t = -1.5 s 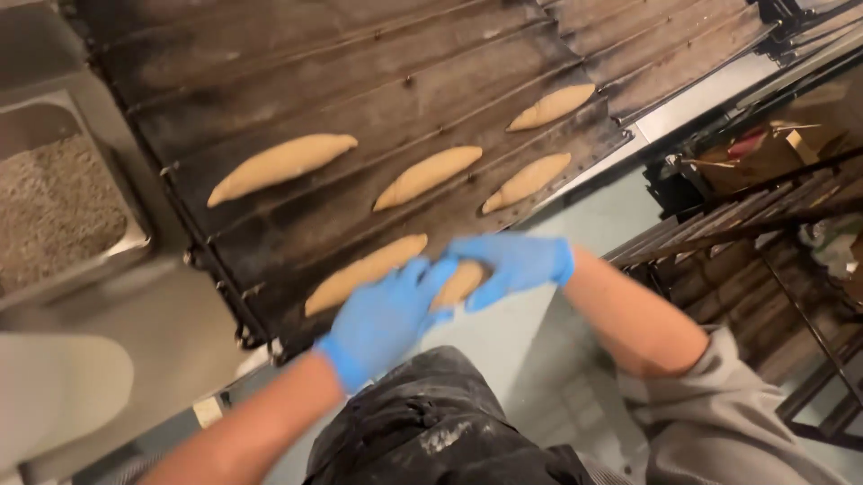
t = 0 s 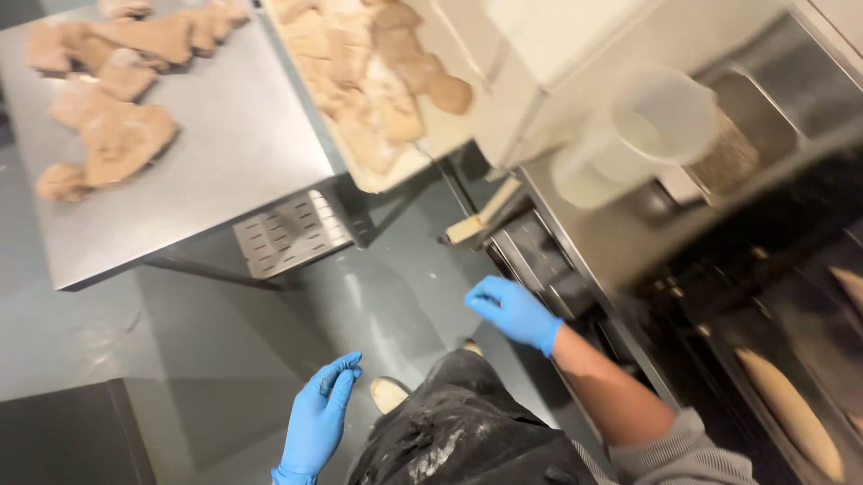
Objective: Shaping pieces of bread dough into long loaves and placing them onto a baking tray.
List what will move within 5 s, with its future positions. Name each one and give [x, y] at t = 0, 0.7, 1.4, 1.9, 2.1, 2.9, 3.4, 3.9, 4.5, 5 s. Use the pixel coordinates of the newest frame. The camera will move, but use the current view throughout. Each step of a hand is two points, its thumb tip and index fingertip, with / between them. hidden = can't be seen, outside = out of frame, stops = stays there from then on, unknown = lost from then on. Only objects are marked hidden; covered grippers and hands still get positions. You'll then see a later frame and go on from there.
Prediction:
piece of brown bread dough: [379, 89] [335, 47] [226, 94] [220, 95] [220, 105] [235, 147] [251, 156] [247, 126] [416, 210] [640, 410]
left hand: [349, 376]/[355, 358] [229, 256]/[233, 249] [260, 122]/[252, 109] [245, 120]/[221, 100] [250, 132]/[237, 113] [269, 205]/[238, 173] [265, 224]/[261, 190] [257, 166]/[244, 128] [384, 227]/[426, 216] [603, 398]/[645, 397]
right hand: [472, 303]/[472, 299] [334, 76]/[357, 67] [263, 117]/[264, 100] [256, 116]/[277, 87] [257, 133]/[265, 100] [285, 191]/[284, 155] [287, 186]/[281, 154] [295, 107]/[303, 77] [465, 339]/[497, 318] [615, 438]/[611, 420]

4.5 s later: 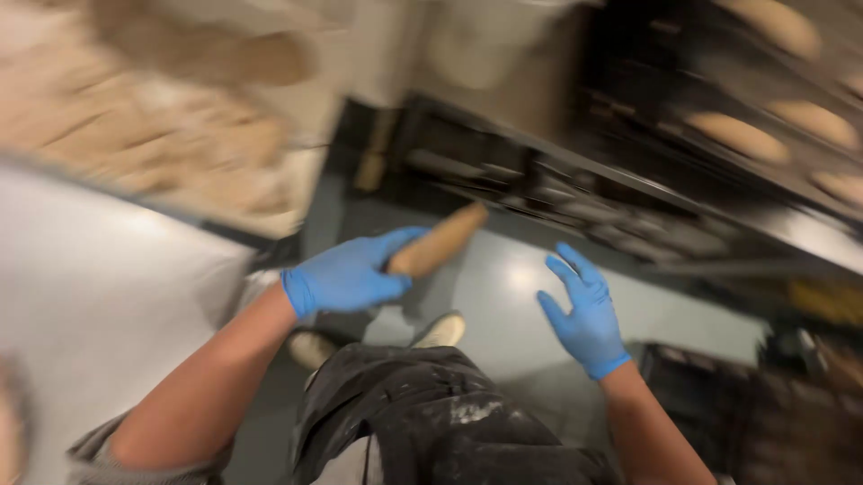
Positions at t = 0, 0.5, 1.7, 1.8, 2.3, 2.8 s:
piece of brown bread dough: [431, 247] [680, 246] [849, 11] [849, 11] hidden hidden
left hand: [408, 283]/[421, 233] [677, 255]/[696, 226] [730, 100]/[724, 73] [631, 172]/[616, 152] [422, 385]/[393, 376] [253, 413]/[226, 415]
right hand: [538, 298]/[550, 262] [689, 269]/[668, 255] [844, 74]/[836, 72] [794, 94]/[782, 95] [424, 218]/[414, 228] [60, 345]/[26, 318]

